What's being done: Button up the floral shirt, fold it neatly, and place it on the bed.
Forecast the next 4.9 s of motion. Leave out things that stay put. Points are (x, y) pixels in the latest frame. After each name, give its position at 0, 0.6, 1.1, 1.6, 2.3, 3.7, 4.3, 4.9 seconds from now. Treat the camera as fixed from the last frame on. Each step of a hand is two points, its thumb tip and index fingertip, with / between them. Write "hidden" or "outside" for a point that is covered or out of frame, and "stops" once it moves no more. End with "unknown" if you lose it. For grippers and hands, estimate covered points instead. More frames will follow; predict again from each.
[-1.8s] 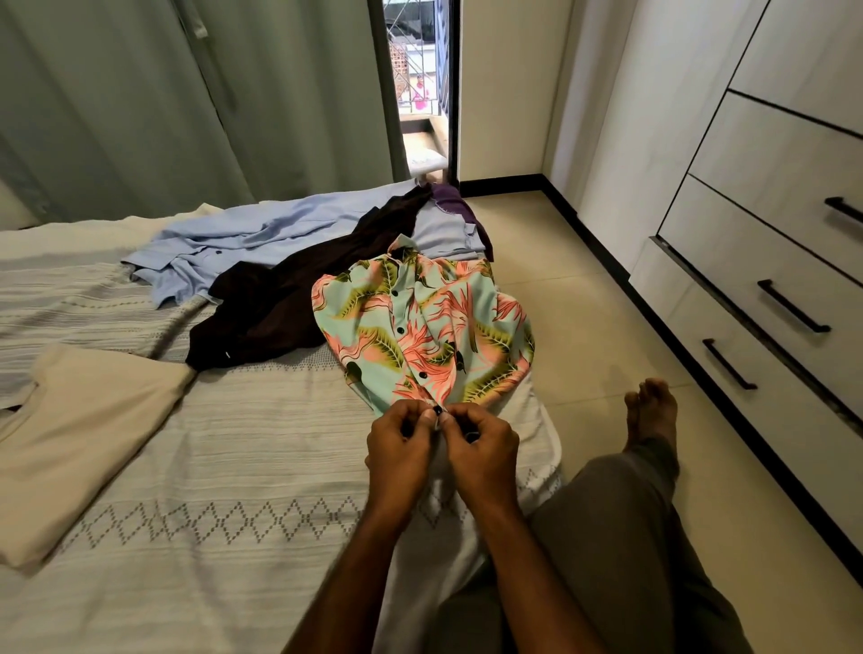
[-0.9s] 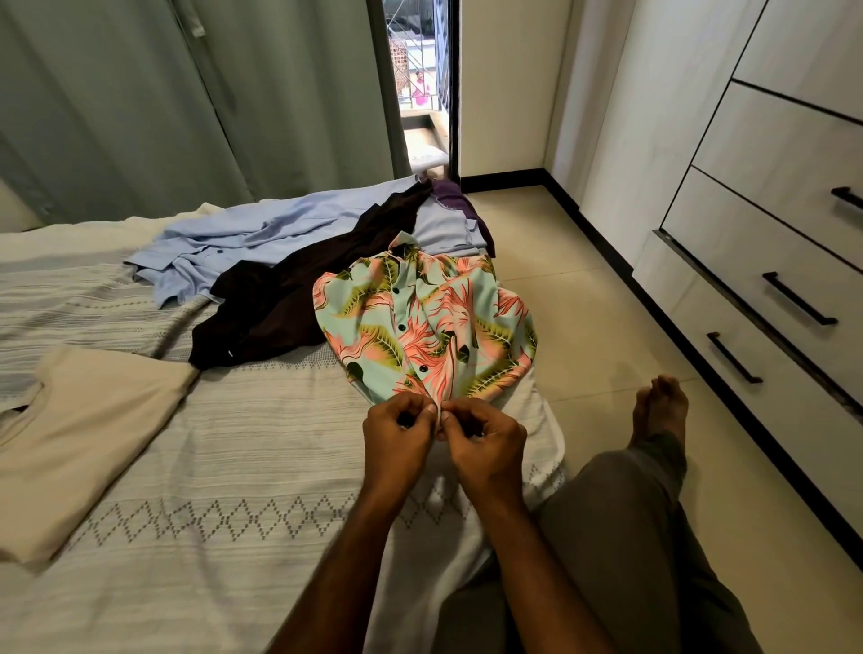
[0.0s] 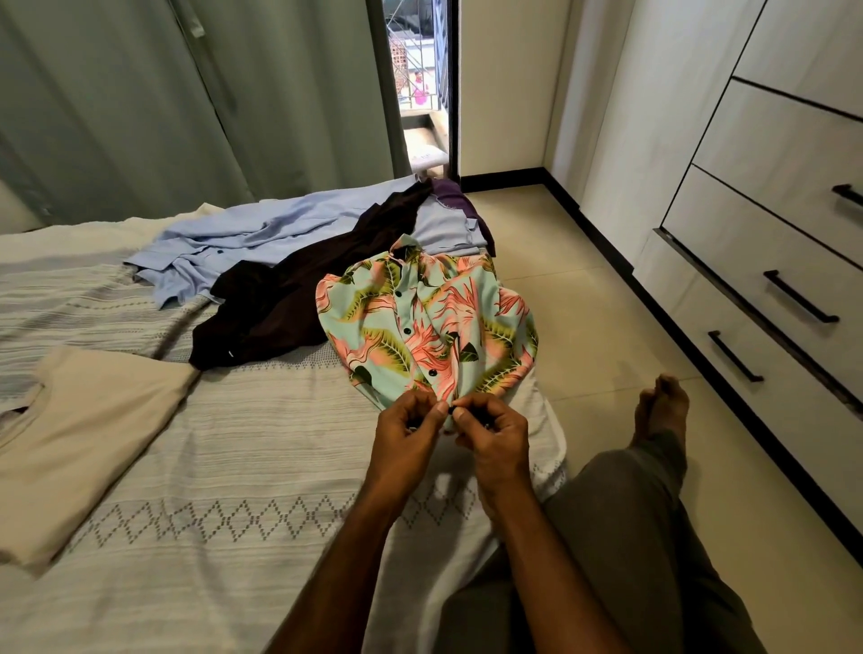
floral button-up shirt: (426, 330) (427, 327) (427, 323) (416, 307) (399, 281) (413, 347) stops
left hand: (443, 402)/(438, 424) (449, 424)/(446, 406) (397, 370)/(391, 371) (310, 292)/(302, 292) (388, 327)/(386, 314) (438, 437)/(437, 429) (417, 429)/(422, 429) (431, 429)/(440, 434)
right hand: (454, 410)/(453, 405) (462, 399)/(470, 385) (458, 408)/(470, 399) (517, 299)/(512, 304) (449, 325)/(455, 328) (443, 432)/(435, 438) (470, 417)/(466, 423) (445, 432)/(445, 428)

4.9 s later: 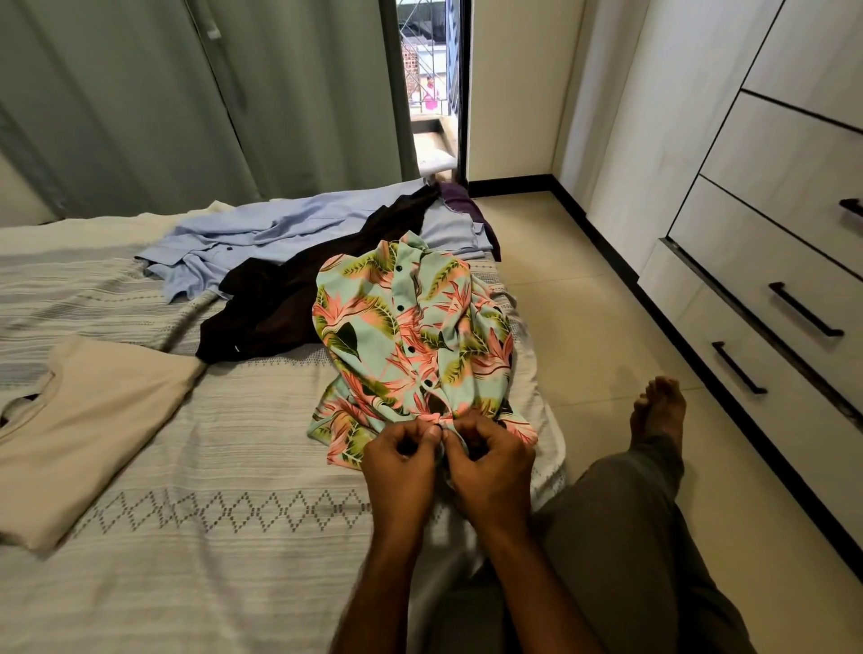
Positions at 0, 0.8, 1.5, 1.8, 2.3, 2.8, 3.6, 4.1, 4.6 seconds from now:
floral button-up shirt: (414, 348) (413, 350) (414, 349) (416, 348) (416, 344) (416, 345) (410, 347) (401, 310) (411, 344)
left hand: (431, 428)/(440, 433) (426, 432)/(436, 429) (429, 427)/(447, 434) (435, 425)/(448, 429) (430, 409)/(449, 408) (401, 433)/(406, 426) (330, 417)/(340, 419) (321, 304)/(329, 306) (418, 438)/(425, 434)
right hand: (445, 431)/(445, 427) (444, 434)/(437, 420) (448, 435)/(445, 428) (449, 432)/(448, 425) (449, 425)/(453, 421) (484, 408)/(490, 406) (481, 449)/(482, 446) (491, 319)/(494, 323) (434, 436)/(435, 436)

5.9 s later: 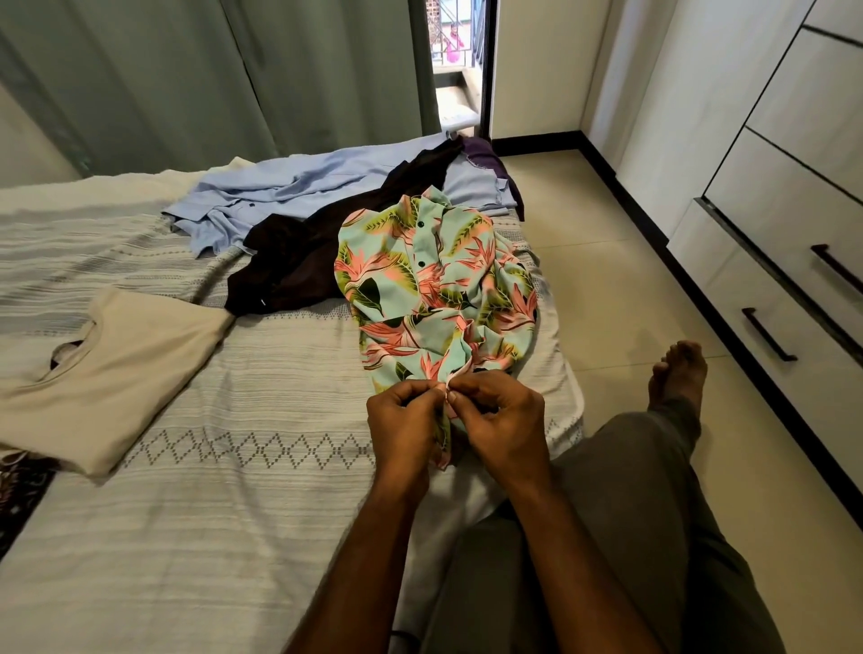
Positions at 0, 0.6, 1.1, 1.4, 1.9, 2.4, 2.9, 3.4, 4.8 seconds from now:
floral button-up shirt: (434, 297) (435, 298) (438, 297) (438, 302) (445, 336) (446, 366) (447, 406) (448, 397) (443, 154)
left hand: (439, 393)/(449, 386) (436, 387)/(448, 391) (450, 391)/(456, 388) (454, 352)/(441, 364) (445, 373)/(438, 378) (458, 416)/(440, 353) (455, 321)/(443, 311) (433, 288)/(448, 272) outside
right hand: (452, 392)/(453, 378) (444, 398)/(447, 386) (464, 393)/(462, 384) (456, 415)/(452, 421) (462, 404)/(468, 398) (467, 371)/(466, 345) (492, 383)/(491, 381) (493, 305)/(489, 281) outside

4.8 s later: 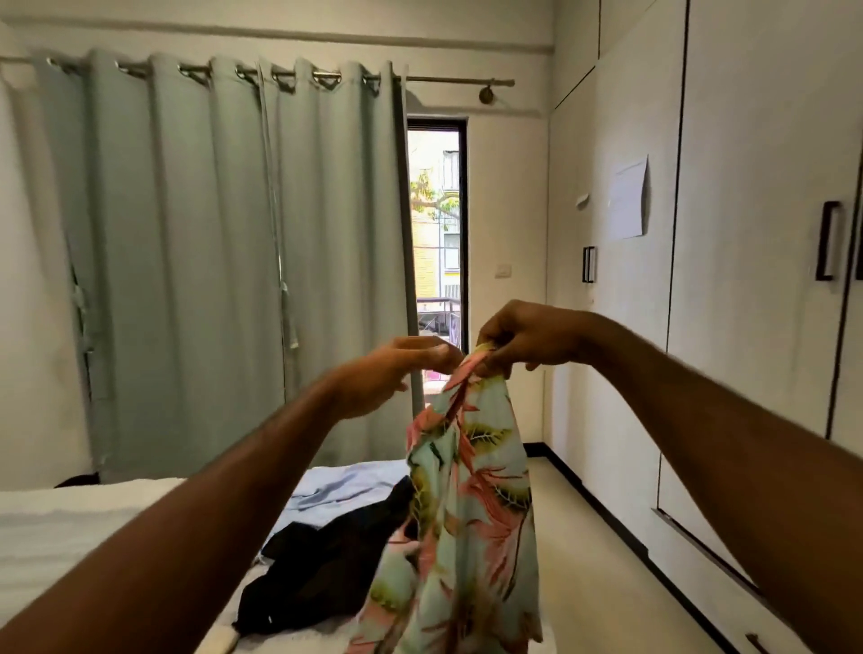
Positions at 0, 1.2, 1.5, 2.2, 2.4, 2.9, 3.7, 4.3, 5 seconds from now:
floral button-up shirt: (465, 526) (440, 506) (437, 505) (426, 489) (420, 494) (459, 503) (428, 508) (474, 512) (469, 445)
left hand: (449, 360)/(461, 361) (426, 314)/(423, 328) (447, 304)/(427, 316) (418, 276)/(396, 283) (397, 304)/(381, 295) (438, 341)/(447, 351) (451, 320)/(442, 341) (404, 389)/(409, 362) (383, 298)/(396, 309)
right hand: (480, 369)/(485, 370) (491, 372)/(505, 372) (486, 402)/(504, 402) (452, 397)/(476, 377) (457, 379)/(467, 377) (494, 339)/(494, 335) (488, 347)/(454, 344) (489, 370)/(491, 340) (529, 283)/(518, 295)

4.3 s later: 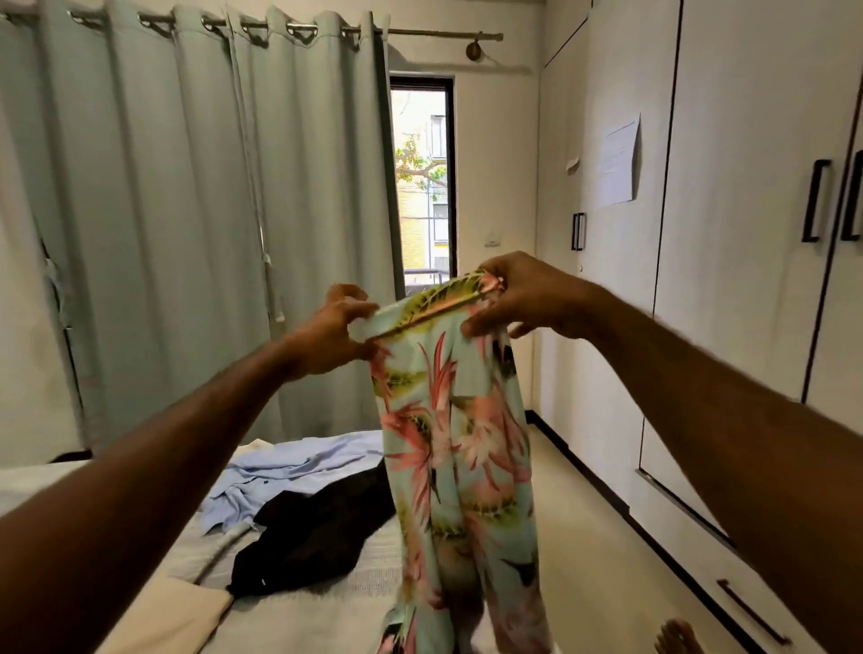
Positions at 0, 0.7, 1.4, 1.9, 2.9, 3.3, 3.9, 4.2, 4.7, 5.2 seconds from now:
floral button-up shirt: (456, 472) (451, 408) (412, 395) (437, 406) (413, 369) (355, 366) (401, 594) (409, 580) (408, 600) (409, 613)
left hand: (385, 354)/(389, 327) (360, 261)/(375, 273) (328, 219)/(330, 238) (292, 206)/(281, 234) (272, 180)/(221, 95) (183, 60)/outside (311, 452)/(296, 405) (333, 492)/(323, 452) (351, 510)/(340, 493) (295, 542)/(284, 550)
right hand: (469, 331)/(472, 302) (511, 243)/(500, 255) (537, 190)/(539, 224) (521, 202)/(553, 228) (517, 175)/(552, 113) (520, 88)/outside (478, 446)/(493, 393) (472, 486)/(477, 441) (453, 504)/(460, 482) (498, 515)/(511, 523)

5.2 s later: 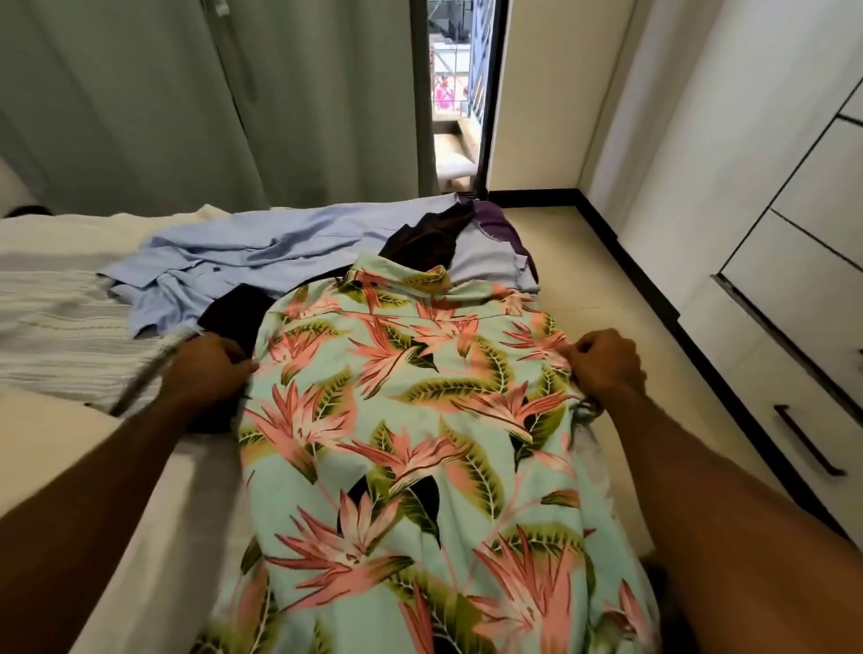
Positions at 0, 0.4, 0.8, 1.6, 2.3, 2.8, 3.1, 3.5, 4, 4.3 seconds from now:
floral button-up shirt: (421, 458) (412, 451) (413, 443) (408, 435) (397, 446) (411, 440) (412, 441) (407, 436) (415, 440) (406, 446)
left hand: (255, 362)/(240, 373) (237, 367)/(210, 352) (261, 333)/(253, 350) (217, 332)/(237, 336) (281, 333)/(262, 316) (490, 445)/(469, 349) (489, 450)/(479, 343) (569, 432)/(552, 349) (559, 442)/(549, 349) (565, 431)/(548, 342)
right hand: (557, 345)/(572, 355) (433, 350)/(437, 327) (403, 373)/(408, 343) (311, 372)/(316, 341) (408, 322)/(405, 312) (571, 374)/(579, 393) (593, 369)/(587, 396) (589, 383)/(582, 395) (653, 389)/(658, 381) (593, 400)/(603, 399)

